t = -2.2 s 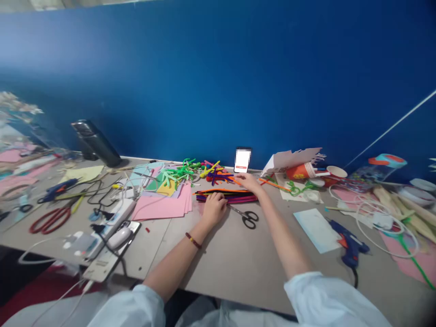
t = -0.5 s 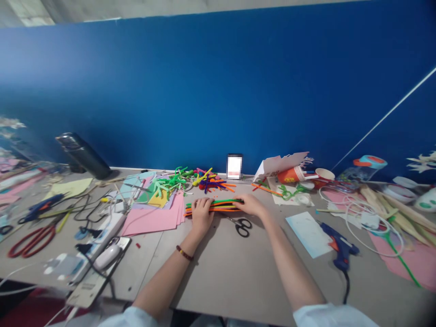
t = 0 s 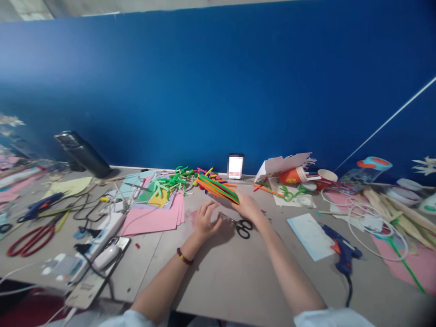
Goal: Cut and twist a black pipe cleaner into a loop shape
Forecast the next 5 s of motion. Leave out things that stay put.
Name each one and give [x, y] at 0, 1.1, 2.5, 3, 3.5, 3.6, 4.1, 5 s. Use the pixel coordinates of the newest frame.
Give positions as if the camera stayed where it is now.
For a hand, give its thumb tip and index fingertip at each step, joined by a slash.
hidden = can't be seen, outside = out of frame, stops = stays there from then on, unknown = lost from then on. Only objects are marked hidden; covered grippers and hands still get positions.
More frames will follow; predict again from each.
bundle of colorful pipe cleaners: [221, 192] [222, 207] [223, 209] [219, 210] [223, 199] [227, 201] [226, 198] [212, 191]
left hand: [219, 213]/[219, 204] [215, 205]/[217, 197] [215, 204]/[216, 200] [214, 202]/[217, 195] [241, 198]/[235, 194] [241, 202]/[235, 197] [234, 204]/[232, 199] [224, 194]/[227, 188]
right hand: [232, 203]/[230, 193] [227, 200]/[222, 201] [222, 203]/[219, 197] [220, 223]/[216, 216] [229, 198]/[226, 185] [232, 195]/[229, 184] [246, 204]/[240, 199] [284, 177]/[285, 176]

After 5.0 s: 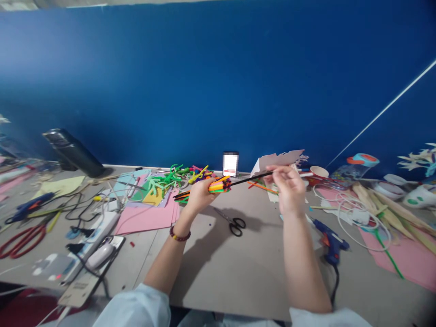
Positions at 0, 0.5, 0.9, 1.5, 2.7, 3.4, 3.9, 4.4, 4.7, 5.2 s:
bundle of colorful pipe cleaners: [206, 189] [205, 190] [204, 190] [204, 190] [217, 193] [216, 193] [206, 193] [221, 193] [219, 188] [222, 191]
black pipe cleaner: [238, 182] [303, 239] [226, 199] [258, 230] hidden [260, 223] [287, 223] [329, 222] [328, 221] [279, 224]
black pipe cleaner: hidden hidden hidden hidden hidden hidden hidden [307, 173] [295, 173] [232, 190]
left hand: [219, 191]/[221, 186] [217, 191]/[220, 186] [217, 190]/[216, 183] [216, 187]/[215, 181] [221, 196]/[227, 189] [220, 196]/[226, 188] [222, 196]/[225, 190] [246, 200]/[243, 193] [249, 194]/[247, 184] [207, 184]/[215, 175]
right hand: [275, 173]/[276, 173] [332, 180]/[332, 180] [213, 202]/[218, 204] [235, 187]/[237, 188] unknown

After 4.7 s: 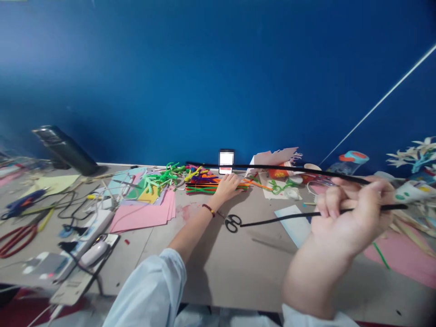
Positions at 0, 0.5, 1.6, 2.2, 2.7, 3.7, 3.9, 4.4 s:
black pipe cleaner: [317, 213] [272, 218] [226, 188] hidden hidden hidden hidden hidden
black pipe cleaner: [286, 168] [227, 186] [193, 203] [204, 206] [202, 202] [222, 203] [221, 199] [228, 218]
small black scissors: [230, 221] [230, 221] [230, 221] [230, 221] [226, 221] [247, 211] stops
left hand: [244, 191]/[242, 182] [202, 180]/[210, 172] [190, 193]/[201, 200] [193, 194]/[204, 199] [189, 195]/[197, 196] [199, 195]/[204, 197] [197, 194]/[195, 195] [202, 196]/[203, 195]
right hand: [377, 183]/[366, 184] [257, 178]/[254, 181] [235, 180]/[236, 184] [249, 199]/[252, 187] [230, 232]/[226, 216] [244, 204]/[242, 204] [252, 201]/[250, 201] [258, 201]/[264, 201]

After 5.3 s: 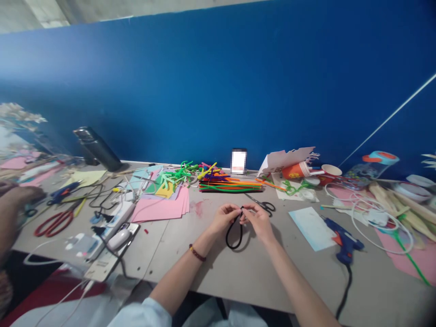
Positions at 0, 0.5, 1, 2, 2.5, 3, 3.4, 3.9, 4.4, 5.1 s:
black pipe cleaner: [234, 238] [232, 238] [232, 237] [230, 236] [233, 228] [241, 216] [251, 209] [251, 206] stops
left hand: [242, 210]/[241, 211] [241, 210]/[240, 212] [240, 210]/[239, 212] [242, 212]/[242, 215] [243, 213]/[245, 221] [243, 214]/[243, 223] [242, 215]/[245, 220] [236, 213]/[240, 212] [235, 212]/[238, 208] [239, 213]/[242, 211]
right hand: [244, 209]/[244, 207] [243, 209]/[242, 207] [241, 212]/[240, 208] [242, 210]/[241, 210] [247, 207]/[247, 209] [257, 202]/[256, 204] [268, 199]/[267, 200] [269, 199]/[269, 200] stops

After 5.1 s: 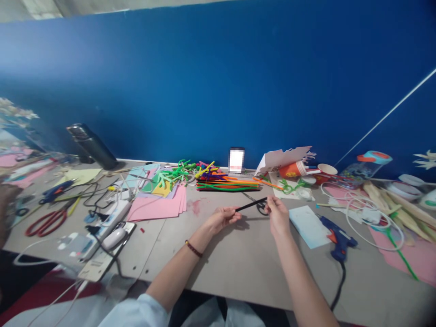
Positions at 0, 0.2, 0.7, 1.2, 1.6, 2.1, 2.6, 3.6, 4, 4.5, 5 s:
black pipe cleaner: hidden hidden hidden hidden hidden hidden hidden [239, 190] [237, 205] [236, 226] [233, 224]
black pipe cleaner: [250, 204] [249, 205] [232, 219] [233, 218] [231, 214] [228, 213] [222, 212] [212, 205] [211, 206] [219, 213] [219, 213]
left hand: [236, 211]/[239, 209] [237, 209]/[239, 208] [242, 212]/[242, 218] [240, 211]/[242, 215] [235, 208]/[238, 206] [233, 203]/[235, 201] [230, 204]/[231, 203] [212, 194]/[215, 191] [214, 191]/[216, 192] [229, 200]/[228, 199] [229, 200]/[229, 201]
right hand: [268, 197]/[268, 199] [265, 198]/[265, 199] [244, 205]/[245, 203] [250, 203]/[252, 199] [255, 205]/[257, 195] [252, 200]/[249, 199] [258, 192]/[256, 193] [273, 193]/[271, 194] [268, 198]/[268, 200] [240, 190]/[238, 187] [232, 188]/[232, 187]

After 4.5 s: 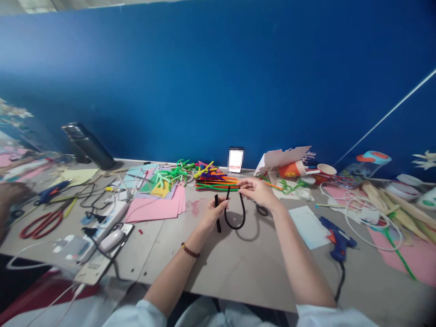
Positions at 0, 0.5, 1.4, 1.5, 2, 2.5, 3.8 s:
black pipe cleaner: [236, 227] [233, 225] [235, 229] [235, 229] [230, 222] [235, 205] [241, 198]
black pipe cleaner: [218, 213] [218, 214] [221, 221] [221, 223] [222, 226] stops
left hand: [229, 201]/[228, 199] [229, 200]/[228, 202] [228, 200]/[229, 206] [228, 201]/[231, 207] [233, 207]/[236, 207] [234, 210]/[237, 215] [235, 211]/[236, 213]
right hand: [239, 191]/[238, 187] [232, 189]/[232, 187] [230, 190]/[230, 190] [230, 190]/[230, 190] [232, 188]/[233, 188] [243, 181]/[243, 181] [252, 178]/[252, 176]

